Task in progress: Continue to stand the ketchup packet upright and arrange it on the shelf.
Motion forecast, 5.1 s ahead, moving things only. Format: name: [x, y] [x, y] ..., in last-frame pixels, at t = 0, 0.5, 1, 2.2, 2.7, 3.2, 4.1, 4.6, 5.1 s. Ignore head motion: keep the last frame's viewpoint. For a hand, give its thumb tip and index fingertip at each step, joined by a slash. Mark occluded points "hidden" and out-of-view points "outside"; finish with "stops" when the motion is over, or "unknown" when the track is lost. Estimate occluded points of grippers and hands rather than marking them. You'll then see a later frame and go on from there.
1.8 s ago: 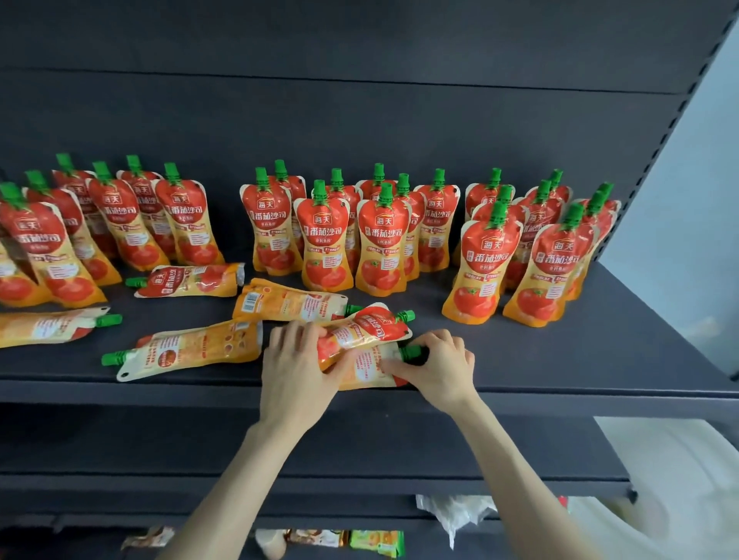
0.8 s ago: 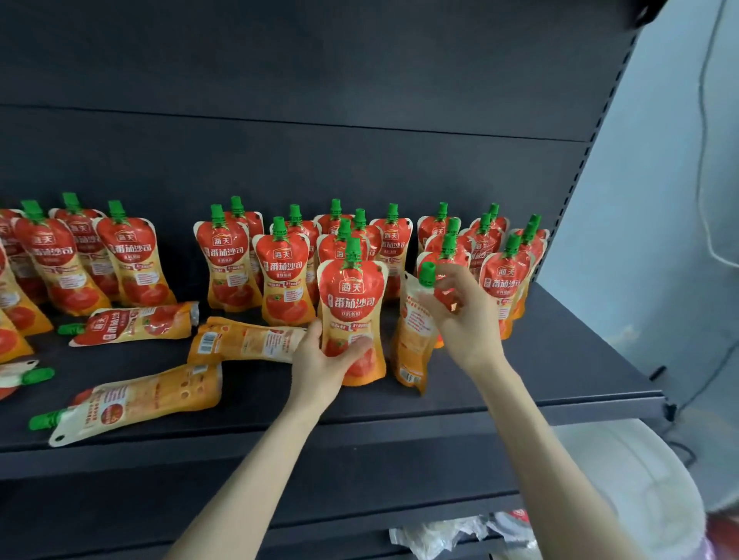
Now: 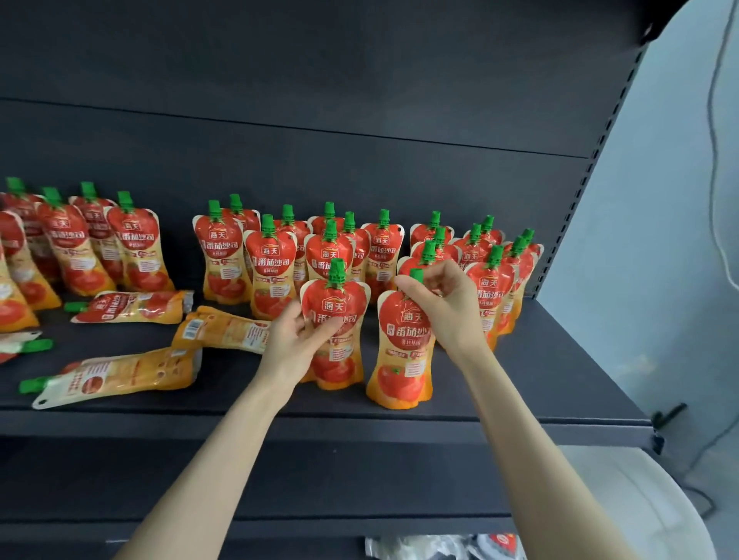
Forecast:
red ketchup pouch with green cap: [334, 331] [348, 324] [354, 318] stops
red ketchup pouch with green cap: [404, 346] [420, 324] stops
red ketchup pouch with green cap: [133, 307] [133, 307] [133, 307] [133, 307] [124, 301] [148, 316] [110, 281] [101, 264] [96, 265]
red ketchup pouch with green cap: [229, 333] [229, 333] [229, 333] [229, 333] [231, 329] [250, 339] [226, 324] [177, 286] [153, 275]
left hand: [342, 317]/[331, 295] [361, 340]/[346, 312] [361, 347]/[339, 316] [141, 344]/[144, 328] [131, 307]/[136, 285] [135, 306]/[133, 289] [105, 267]/[85, 227] [113, 241]/[92, 199] [114, 231]/[115, 214]
right hand: [396, 275]/[415, 279] [414, 322]/[423, 294] [416, 344]/[429, 323] [240, 336]/[239, 328] [188, 308]/[208, 298] [221, 330]/[251, 314] [217, 314]/[241, 292] [170, 252]/[185, 215] [155, 229]/[152, 215]

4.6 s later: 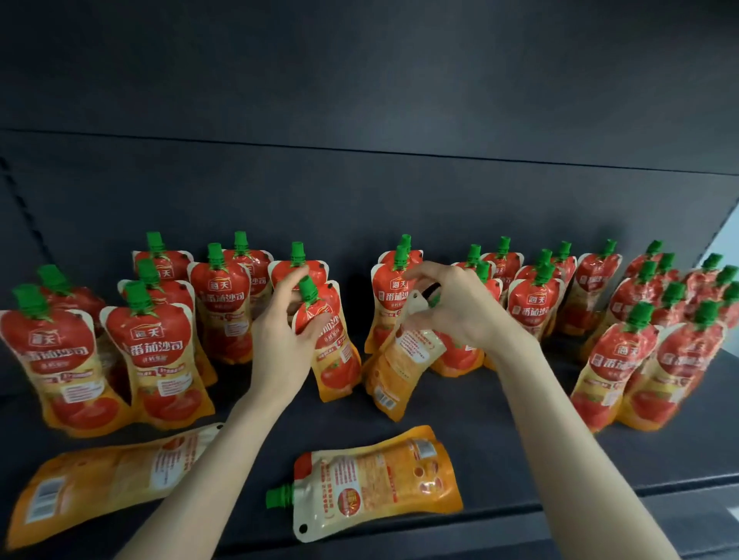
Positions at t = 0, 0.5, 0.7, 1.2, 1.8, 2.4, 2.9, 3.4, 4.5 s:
red ketchup pouch with green cap: [329, 343] [325, 346] [322, 344] [314, 346] [325, 343] stops
red ketchup pouch with green cap: [404, 358] [385, 349] [392, 353] [381, 351] [389, 336] [390, 337] [391, 337] [394, 316] [394, 316]
red ketchup pouch with green cap: [110, 479] [110, 479] [110, 479] [110, 479] [110, 479] [110, 479] [110, 479] [110, 479] [122, 514]
red ketchup pouch with green cap: [372, 483] [372, 483] [372, 483] [372, 483] [372, 483] [372, 483] [372, 483] [372, 483] [347, 485]
left hand: [333, 312]/[310, 264] [337, 301]/[333, 279] [328, 300]/[333, 283] [329, 337]/[322, 317] [340, 354]/[330, 331] [332, 361]/[320, 331] [330, 365]/[310, 333] [277, 423]/[271, 399] [169, 525]/[177, 473]
right hand: [403, 320]/[402, 272] [385, 294]/[370, 277] [384, 290]/[376, 278] [377, 302]/[388, 289] [384, 355]/[390, 316] [387, 354]/[397, 323] [392, 355]/[410, 320] [363, 421]/[364, 398] [268, 526]/[300, 459]

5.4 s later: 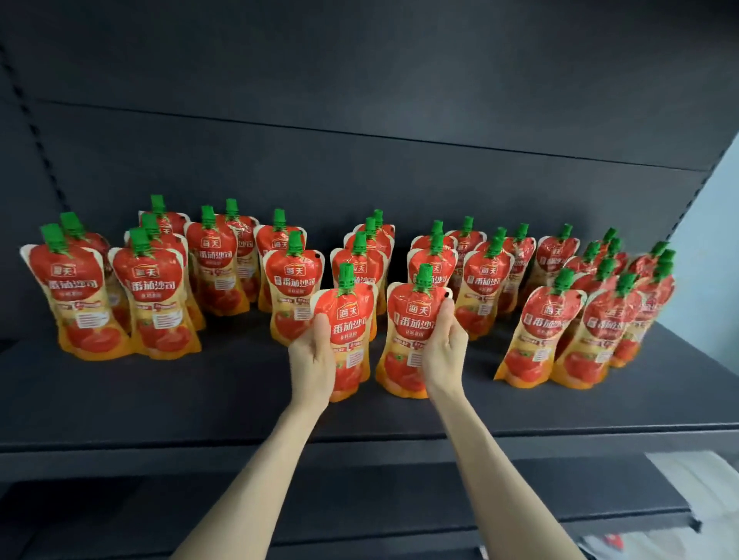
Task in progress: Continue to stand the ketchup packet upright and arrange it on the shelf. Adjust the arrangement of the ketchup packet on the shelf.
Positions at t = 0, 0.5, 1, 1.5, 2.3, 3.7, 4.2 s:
red ketchup pouch with green cap: [345, 341] [353, 325] [354, 322] stops
red ketchup pouch with green cap: [412, 338] [417, 327] [421, 324] [419, 322] [413, 334] stops
red ketchup pouch with green cap: [167, 223] [167, 223] [167, 223] [167, 223] [167, 223] [167, 223] [149, 227]
left hand: [326, 310]/[343, 307] [362, 352]/[348, 323] [361, 358]/[343, 323] [362, 356]/[343, 327] [318, 382]/[309, 358] [144, 186]/[156, 180] [156, 197]/[169, 208]
right hand: [442, 300]/[410, 301] [416, 350]/[422, 329] [418, 357]/[423, 335] [416, 358]/[423, 334] [420, 381]/[418, 361] [202, 183]/[218, 174] [215, 203]/[214, 205]

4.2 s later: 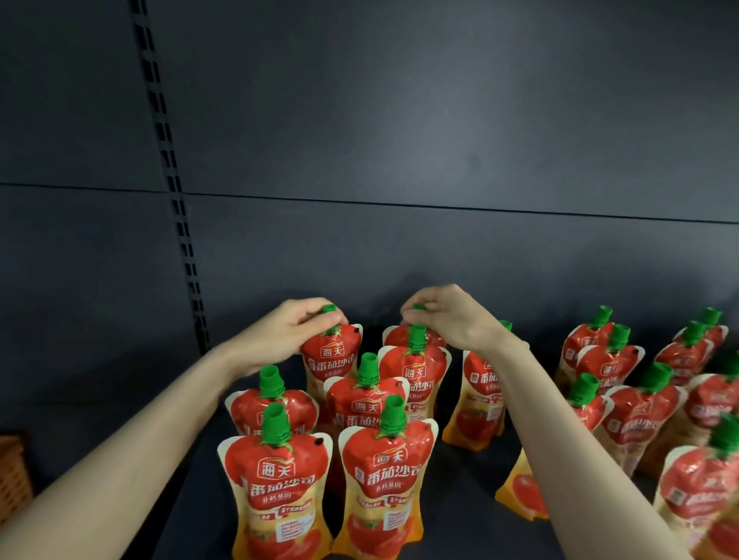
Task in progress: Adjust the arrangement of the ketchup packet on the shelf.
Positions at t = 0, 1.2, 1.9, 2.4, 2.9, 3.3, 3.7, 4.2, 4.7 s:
red ketchup pouch with green cap: [410, 336] [390, 338] stops
red ketchup pouch with green cap: [269, 412] [269, 412] [274, 411] [277, 390] [308, 389] [317, 381] stops
left hand: [339, 313]/[350, 324] [329, 315]/[344, 318] [289, 375]/[313, 373] [291, 330]/[311, 346] [316, 342]/[334, 341] [323, 340]/[341, 334] [328, 342]/[347, 333] [326, 345]/[345, 332] [324, 343]/[340, 326]
right hand: [405, 311]/[399, 312] [389, 300]/[383, 313] [402, 335]/[397, 330] stops

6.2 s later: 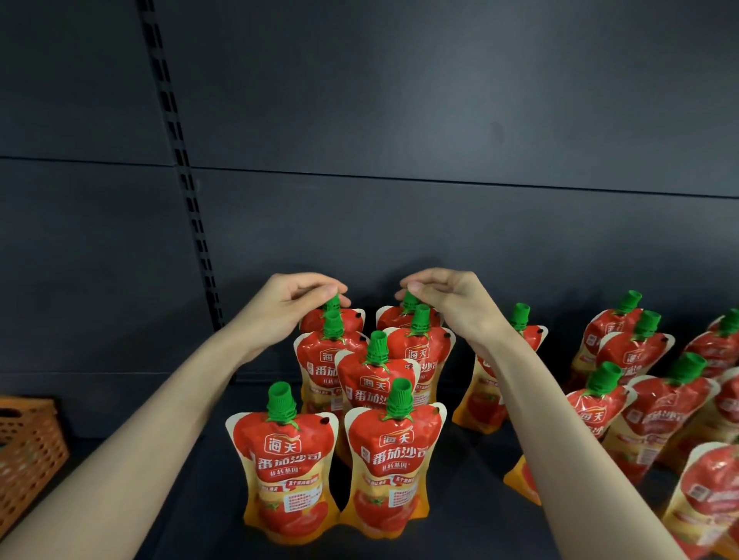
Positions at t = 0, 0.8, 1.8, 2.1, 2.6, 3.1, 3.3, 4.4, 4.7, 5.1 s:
red ketchup pouch with green cap: [580, 427] [580, 427] [580, 427] [580, 427] [580, 427] [580, 427] [580, 427] [580, 427] [580, 427] [566, 445]
red ketchup pouch with green cap: [374, 382] [374, 382] [336, 406] [336, 408] [338, 411] [338, 413] [340, 414] [341, 421] [336, 397] [336, 397]
red ketchup pouch with green cap: [390, 469] [390, 469] [424, 454] [423, 432] [422, 438] [425, 454] [428, 463] outside outside outside
left hand: [332, 287]/[348, 289] [346, 302]/[358, 288] [331, 352]/[330, 345] [331, 350]/[338, 351] [334, 351]/[351, 350] [335, 353]/[351, 353] [337, 355]/[352, 353] [328, 350]/[350, 341] [296, 343]/[319, 336] [316, 433]/[305, 395]
right hand: [408, 283]/[400, 286] [429, 299]/[419, 296] [430, 376]/[419, 370] [428, 360]/[416, 353] [425, 354]/[413, 344] [426, 355]/[413, 344] [426, 356]/[413, 344] [426, 354]/[418, 342] [451, 357]/[447, 333] [577, 383]/[584, 342]

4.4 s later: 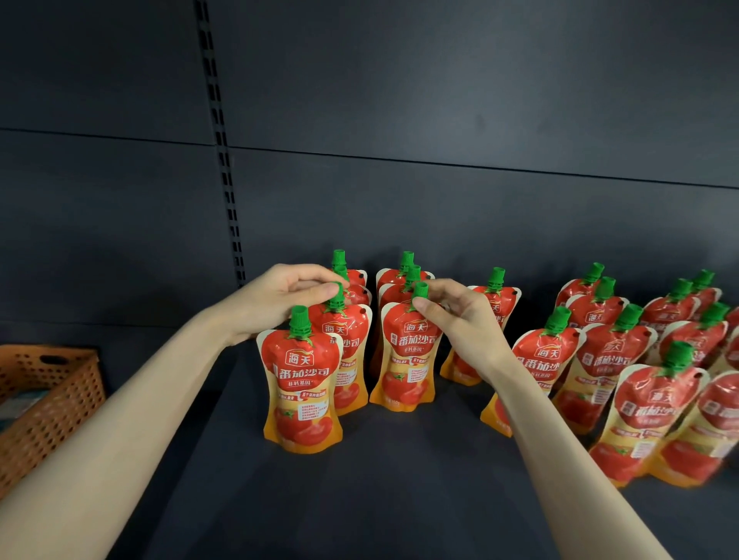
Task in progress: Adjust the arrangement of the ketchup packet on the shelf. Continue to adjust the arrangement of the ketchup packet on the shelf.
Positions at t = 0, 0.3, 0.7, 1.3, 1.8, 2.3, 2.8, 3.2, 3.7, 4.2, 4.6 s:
red ketchup pouch with green cap: [537, 372] [537, 372] [530, 379] [443, 390] [423, 387] [417, 384] stops
red ketchup pouch with green cap: [345, 344] [342, 326] stops
red ketchup pouch with green cap: [408, 353] [425, 381] stops
red ketchup pouch with green cap: [301, 389] [301, 389] [303, 391] [329, 397] [330, 390] stops
left hand: [337, 286]/[354, 284] [313, 276]/[330, 275] [327, 339]/[319, 318] [349, 350]/[342, 322] [349, 412]/[338, 381] [350, 426]/[331, 386] [346, 428]/[327, 395] [345, 431]/[326, 399] [345, 430]/[325, 395] [359, 469]/[354, 442] [628, 450]/[619, 427]
right hand: [415, 297]/[409, 286] [434, 297]/[432, 279] [530, 314]/[537, 284] [443, 319]/[445, 302] [403, 413]/[422, 372] [397, 422]/[417, 388] [398, 429]/[417, 396] [404, 429]/[419, 399] [403, 428]/[421, 395] [491, 449]/[492, 430] outside/[734, 433]

